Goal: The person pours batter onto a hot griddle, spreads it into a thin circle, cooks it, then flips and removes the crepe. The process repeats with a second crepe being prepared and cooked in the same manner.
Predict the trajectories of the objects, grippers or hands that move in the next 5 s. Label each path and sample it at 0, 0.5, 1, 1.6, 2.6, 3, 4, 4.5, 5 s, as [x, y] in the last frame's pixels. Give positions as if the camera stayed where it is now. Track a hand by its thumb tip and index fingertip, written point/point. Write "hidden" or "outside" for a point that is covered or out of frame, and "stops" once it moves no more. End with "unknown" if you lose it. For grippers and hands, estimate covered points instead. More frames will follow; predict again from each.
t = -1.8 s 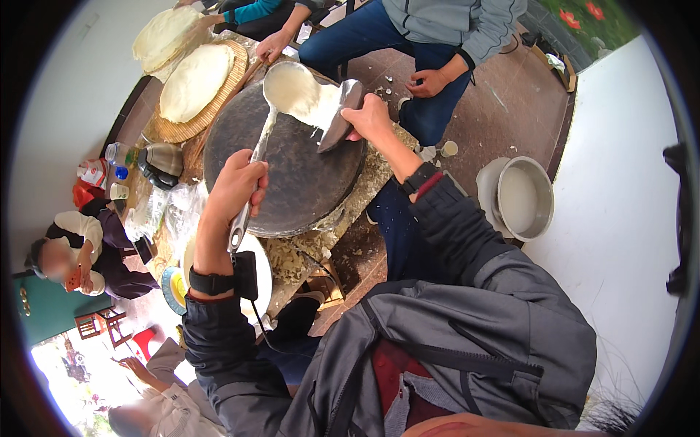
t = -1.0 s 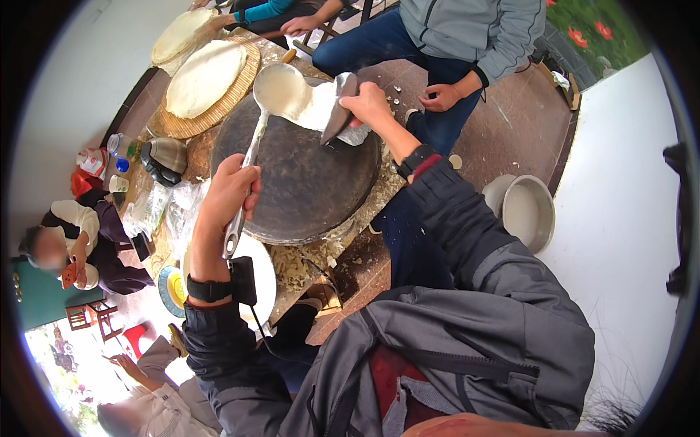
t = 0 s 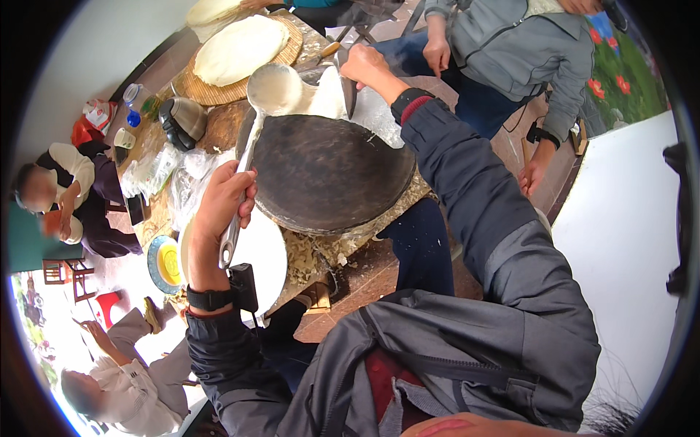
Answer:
long-handled metal ladle: [254, 135] [237, 159] [228, 182] [228, 217] [227, 277] [234, 295] [244, 295] stops
dark half-moon batter scraper: [345, 81] [312, 91] [299, 105] [278, 100] [263, 116] [272, 129] [263, 131] [290, 139] [303, 171]
left hand: [253, 172]/[252, 177] [238, 196]/[243, 196] [232, 218]/[236, 220] [232, 259]/[239, 256] [241, 324]/[247, 316] [246, 329]/[255, 324] [227, 372]/[219, 376] [228, 368]/[221, 370] [229, 368]/[222, 367]
right hand: [343, 69]/[353, 71] [318, 74]/[320, 69] [295, 96]/[296, 89] [286, 98]/[281, 90] [277, 114]/[267, 106] [293, 126]/[284, 120] [282, 117]/[264, 115] [303, 120]/[288, 119] [312, 140]/[300, 153]

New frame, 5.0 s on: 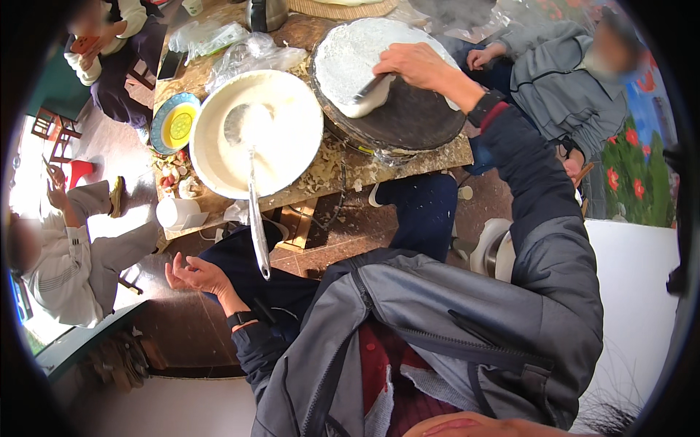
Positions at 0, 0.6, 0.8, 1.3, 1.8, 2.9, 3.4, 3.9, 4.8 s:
dark half-moon batter scraper: [372, 85] [396, 96] [406, 80] [429, 91] [430, 97] [453, 84] [462, 79] [475, 106] [458, 82]
left hand: [185, 256]/[178, 253] [185, 254]/[179, 250] [184, 257]/[178, 252] [185, 285]/[175, 280] [215, 312]/[205, 310] [226, 289]/[215, 283] [229, 282]/[220, 276] [274, 255]/[279, 248] [317, 250]/[321, 243]
right hand: [395, 64]/[378, 69] [412, 72]/[402, 78] [418, 60]/[407, 67] [430, 76]/[425, 79] [432, 84]/[430, 88] [458, 81]/[457, 83] [464, 70]/[461, 70] [481, 101]/[487, 96] [456, 68]/[463, 69]

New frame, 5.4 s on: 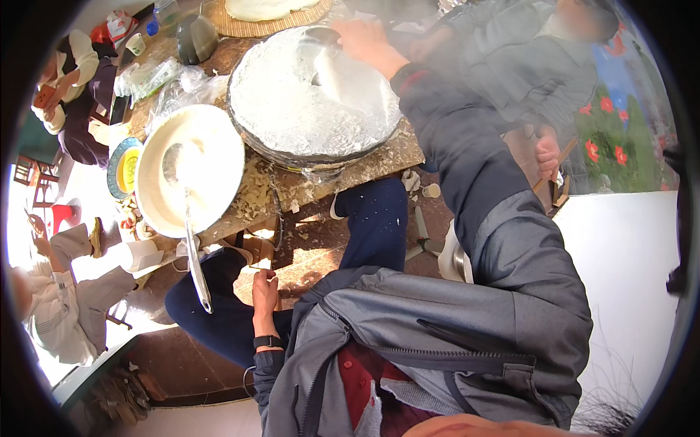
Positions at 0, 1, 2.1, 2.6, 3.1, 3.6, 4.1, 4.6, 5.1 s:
dark half-moon batter scraper: [326, 36] [328, 53] [338, 42] [359, 40] [345, 34] [298, 28] [284, 20] [287, 46] [338, 48]
right hand: [339, 40]/[333, 30] [347, 54]/[343, 43] [345, 33]/[352, 26] [367, 27]/[375, 20] [350, 23]/[357, 21] [298, 20]/[299, 8] [294, 21]/[289, 12] [303, 47]/[294, 34] [336, 44]/[341, 35]

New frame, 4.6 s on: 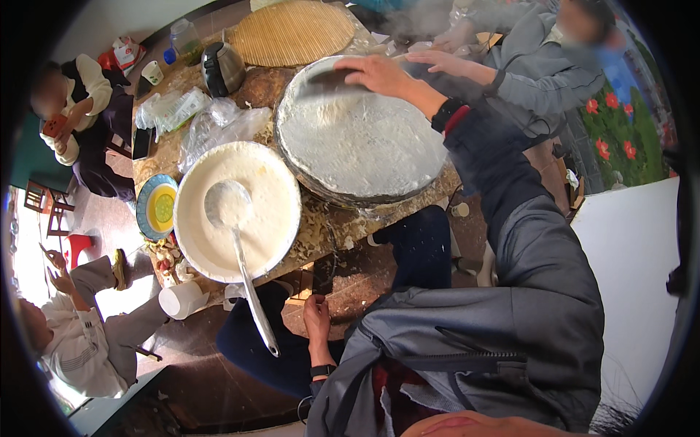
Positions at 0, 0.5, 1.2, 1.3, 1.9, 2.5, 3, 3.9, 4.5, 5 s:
dark half-moon batter scraper: [331, 80] [381, 82] [243, 185] [253, 180] [345, 191] [397, 176] [367, 197] [443, 132] [439, 137] [390, 197]
left hand: [325, 303]/[322, 299] [326, 301]/[323, 298] [324, 298]/[322, 293] [324, 298]/[322, 294] [321, 298]/[320, 294] [315, 296]/[314, 293] [313, 300]/[312, 297] [309, 303]/[308, 301] [311, 303]/[310, 301] [315, 300]/[313, 298]
right hand: [349, 81]/[337, 68] [380, 78]/[383, 68] [256, 193]/[259, 183] [264, 184]/[266, 171] [374, 192]/[368, 189] [409, 188]/[407, 189] [395, 194]/[392, 198] [452, 141]/[456, 130] [446, 146]/[450, 134] [405, 200]/[408, 189]

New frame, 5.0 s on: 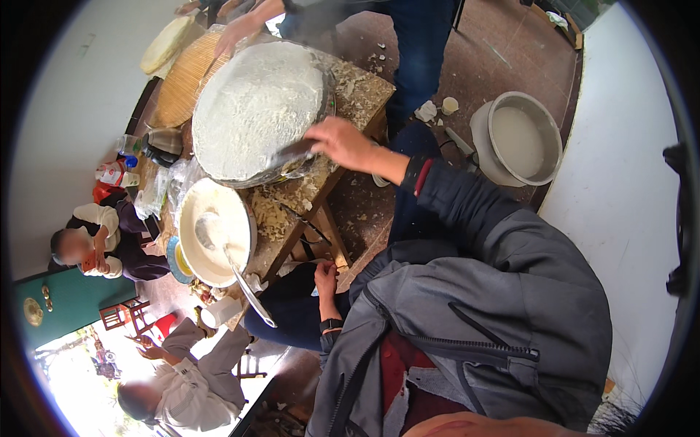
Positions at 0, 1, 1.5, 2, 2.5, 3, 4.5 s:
dark half-moon batter scraper: [293, 153] [252, 183] [283, 130] [320, 137] [338, 138] [342, 141] [241, 128]
left hand: [333, 265]/[333, 264] [341, 247]/[339, 244] [344, 242]/[342, 239] [345, 242]/[344, 240] [346, 245]/[344, 244] [345, 246]/[344, 244] [242, 205]/[235, 199]
right hand: [309, 145]/[306, 135] [260, 171]/[248, 168] [287, 124]/[284, 116] [329, 134]/[321, 121] [347, 134]/[340, 120] [348, 136]/[341, 122] [262, 123]/[245, 119]

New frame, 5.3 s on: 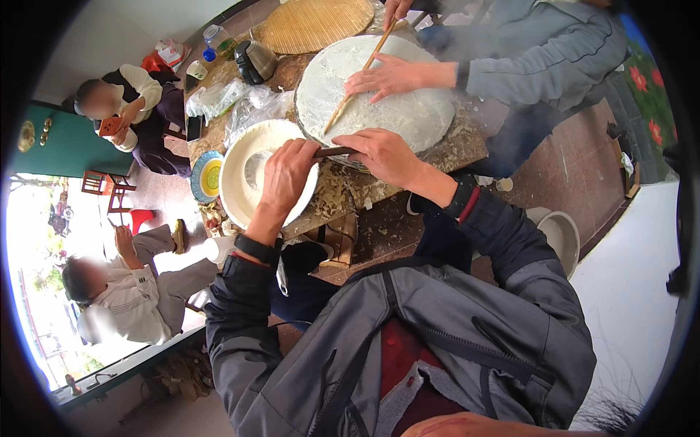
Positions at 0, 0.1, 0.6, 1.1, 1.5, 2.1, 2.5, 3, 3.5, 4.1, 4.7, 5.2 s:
dark half-moon batter scraper: [334, 152] [330, 142] [340, 36] [330, 47] [326, 68] [339, 116] [351, 134] [373, 140] [398, 92] [423, 84] [404, 117] [363, 123]
left hand: [316, 157]/[316, 150] [310, 146]/[308, 140] [324, 44]/[323, 35] [315, 55]/[315, 46] [311, 79]/[310, 70] [323, 129]/[323, 118] [334, 144]/[334, 135] [354, 149]/[352, 141] [376, 99]/[376, 101] [400, 77]/[407, 77] [391, 101]/[393, 102] [350, 106]/[350, 108]
right hand: [353, 155]/[340, 142] [347, 146]/[338, 133] [359, 34]/[351, 31] [346, 46]/[343, 39] [343, 67]/[340, 61] [357, 108]/[356, 105] [373, 128]/[371, 125] [390, 141]/[390, 133] [414, 100]/[408, 97] [439, 94]/[446, 89] [419, 131]/[427, 128] [375, 138]/[381, 138]

